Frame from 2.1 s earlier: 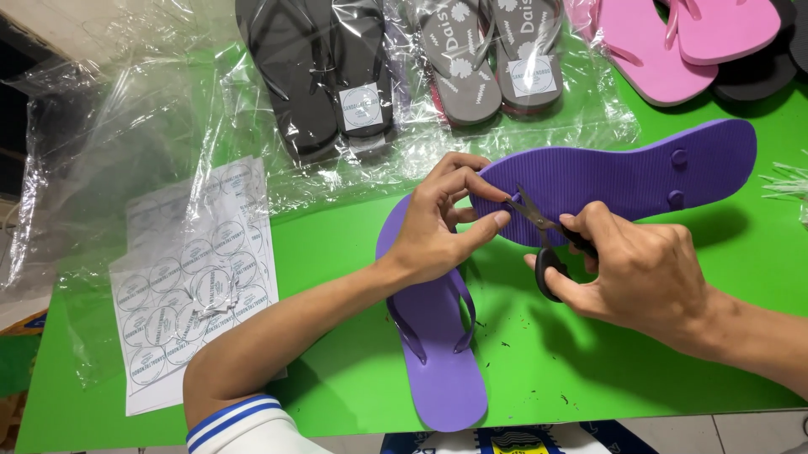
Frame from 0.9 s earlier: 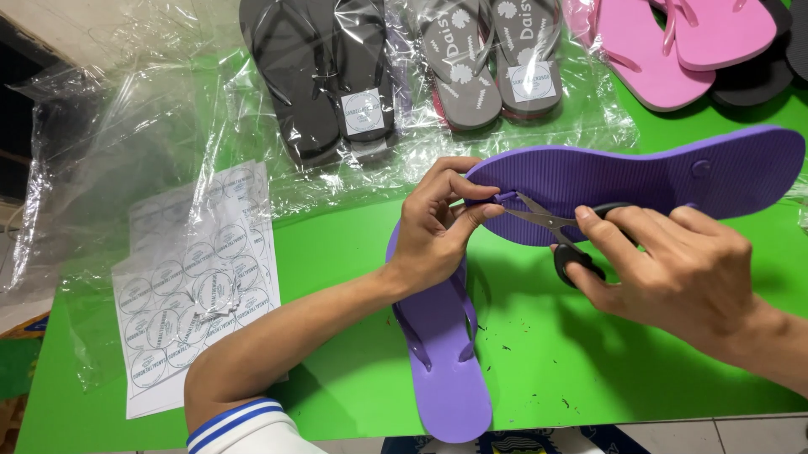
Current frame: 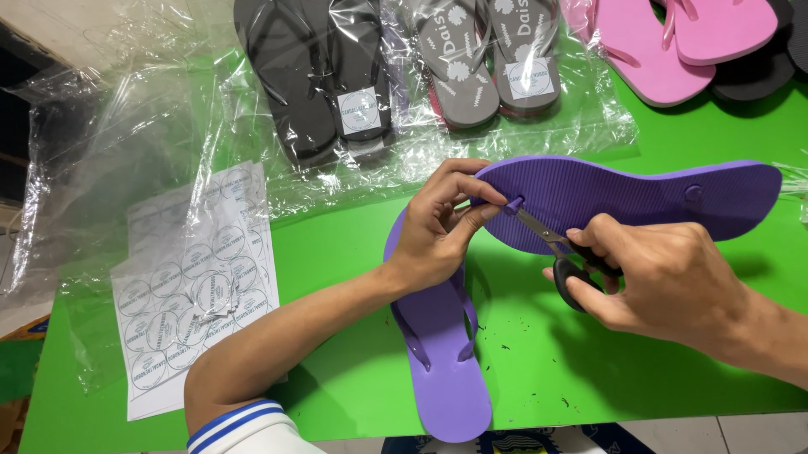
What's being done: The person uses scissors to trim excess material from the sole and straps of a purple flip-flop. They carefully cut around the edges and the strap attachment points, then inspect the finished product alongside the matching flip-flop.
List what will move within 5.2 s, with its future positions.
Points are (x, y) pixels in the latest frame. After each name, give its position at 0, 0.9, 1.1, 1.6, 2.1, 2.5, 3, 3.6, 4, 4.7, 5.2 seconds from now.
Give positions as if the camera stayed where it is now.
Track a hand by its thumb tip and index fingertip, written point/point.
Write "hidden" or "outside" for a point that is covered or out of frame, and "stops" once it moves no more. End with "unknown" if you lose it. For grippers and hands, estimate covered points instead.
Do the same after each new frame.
purple flip-flop: (625, 202) (580, 230) (581, 236) (581, 247) (578, 259) (575, 303) (583, 315) (599, 323) (614, 312) (618, 316) (605, 323)
black-handled scissors: (555, 243) (581, 223) (580, 212) (582, 205) (576, 220) (568, 217) (561, 219) (564, 215) stops
left hand: (494, 206)/(499, 201) (499, 206)/(508, 183) (501, 213)/(512, 197) (497, 208)/(514, 190) (497, 208)/(506, 199) (507, 224)/(518, 215) (503, 222)/(517, 213) stops
right hand: (562, 272)/(588, 242) (603, 242)/(601, 208) (602, 224)/(598, 195) (604, 214)/(600, 196) (595, 232)/(593, 211) (597, 222)/(576, 197) (589, 226)/(573, 203) (592, 196)/(580, 199) (587, 190)/(592, 203) (585, 189)/(589, 202) (593, 204)/(577, 200)

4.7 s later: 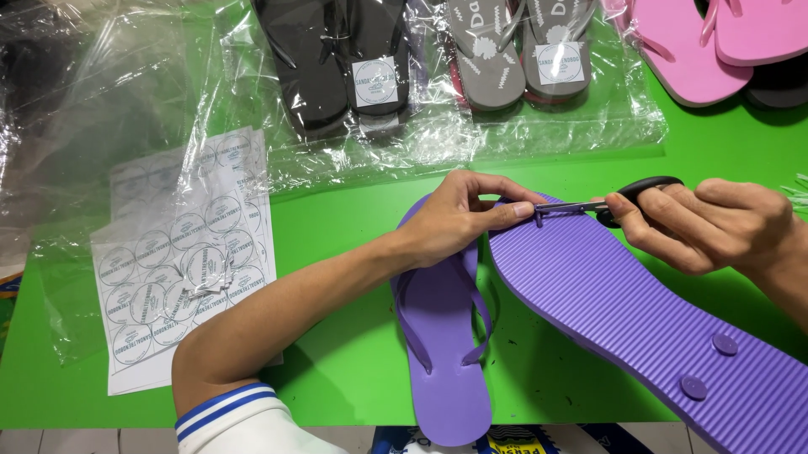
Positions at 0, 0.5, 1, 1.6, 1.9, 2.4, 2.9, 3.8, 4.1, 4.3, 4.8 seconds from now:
purple flip-flop: (650, 325) (636, 332) (615, 333) (609, 332) (606, 334) (599, 331) (595, 331) (591, 330) (585, 320) stops
black-handled scissors: (591, 207) (593, 209) (593, 218) (594, 220) (595, 220) (596, 224) (595, 226) (599, 224) stops
left hand: (532, 209)/(547, 204) (533, 211)/(550, 205) (533, 217)/(547, 211) (534, 221)/(547, 212) stops
right hand: (622, 189)/(623, 203) (625, 205)/(608, 199) (614, 232)/(608, 199) (620, 235)/(615, 206) (612, 240)/(614, 204) (624, 233)/(611, 210) (621, 238)/(611, 213) (620, 239)/(616, 206) (631, 244)/(618, 213) (628, 242)/(616, 215) (630, 233)/(614, 217)

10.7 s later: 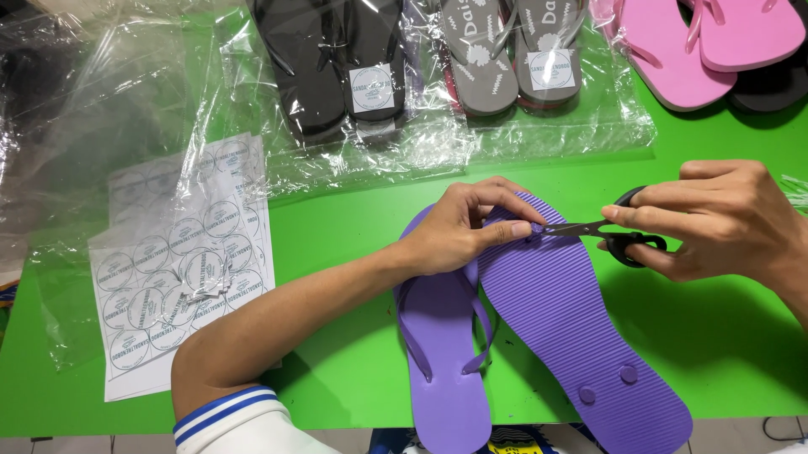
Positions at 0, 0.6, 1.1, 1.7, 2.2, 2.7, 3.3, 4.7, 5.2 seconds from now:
purple flip-flop: (576, 329) (589, 278) (558, 201) (546, 191) (543, 193) (561, 136) (526, 187) (542, 241) (546, 268)
black-handled scissors: (592, 228) (685, 162) (643, 175) (641, 174) (645, 176) (659, 178) (558, 264) (611, 193) (589, 217)
left hand: (529, 229)/(542, 223) (513, 189)/(518, 162) (483, 149)/(483, 111) (479, 133)/(445, 81) (478, 130)/(467, 111) (487, 139)/(445, 84) (467, 155)/(462, 137) (524, 207)/(516, 172) (536, 232)/(532, 199)
right hand: (621, 241)/(607, 212) (664, 205)/(683, 146) (646, 238)/(642, 171) (633, 231)/(643, 172) (626, 232)/(632, 180) (622, 200)/(674, 151) (550, 285)/(573, 248) (609, 238)/(620, 196) (616, 250)/(630, 230)

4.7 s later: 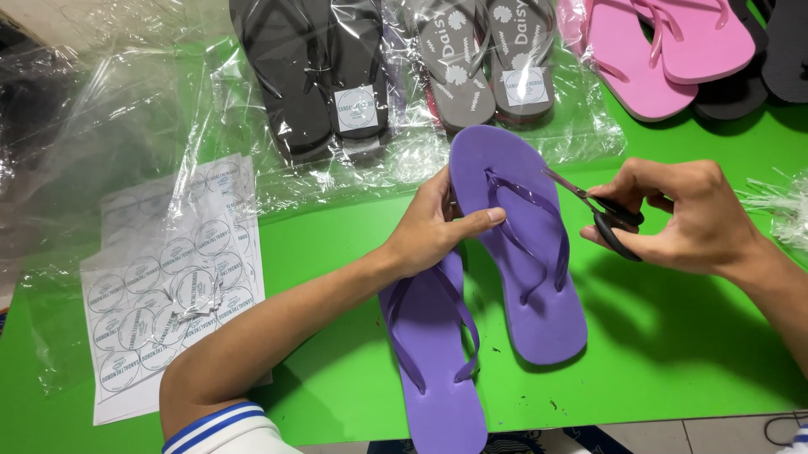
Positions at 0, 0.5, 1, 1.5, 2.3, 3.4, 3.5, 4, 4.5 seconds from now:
purple flip-flop: (521, 246) (527, 272) (527, 274) (524, 276) (525, 276) (521, 290) stops
black-handled scissors: (586, 198) (568, 223) (570, 229) (570, 228) (572, 233) (574, 237) stops
left hand: (502, 213)/(495, 181) (515, 237)/(511, 206) (514, 239)/(510, 210) (514, 236)/(487, 165) (501, 212)/(510, 210) (508, 221)/(520, 219) (509, 221)/(520, 219) (512, 227)/(526, 221) (510, 223)/(518, 220)
right hand: (586, 242)/(595, 201) (594, 253)/(607, 233) (591, 261)/(603, 241) (597, 252)/(596, 239) (585, 266)/(588, 245) (601, 246)/(588, 231) (607, 262)/(593, 235) (611, 261)/(603, 242) (604, 265)/(606, 250)

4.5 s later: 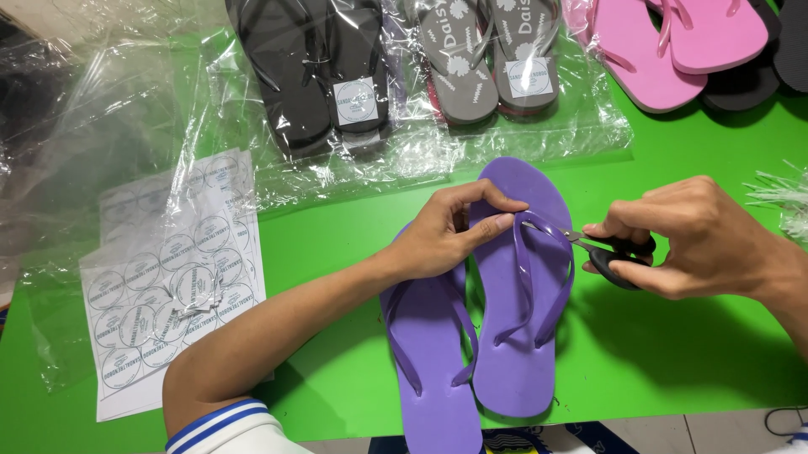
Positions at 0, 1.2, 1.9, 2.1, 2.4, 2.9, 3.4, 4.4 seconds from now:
right hand: (608, 261)/(610, 245) (606, 259)/(601, 240) (599, 266)/(616, 245) (597, 267)/(605, 246) (594, 269)/(612, 248) (589, 268)/(610, 250) (595, 265)/(616, 251) (600, 269)/(624, 259)

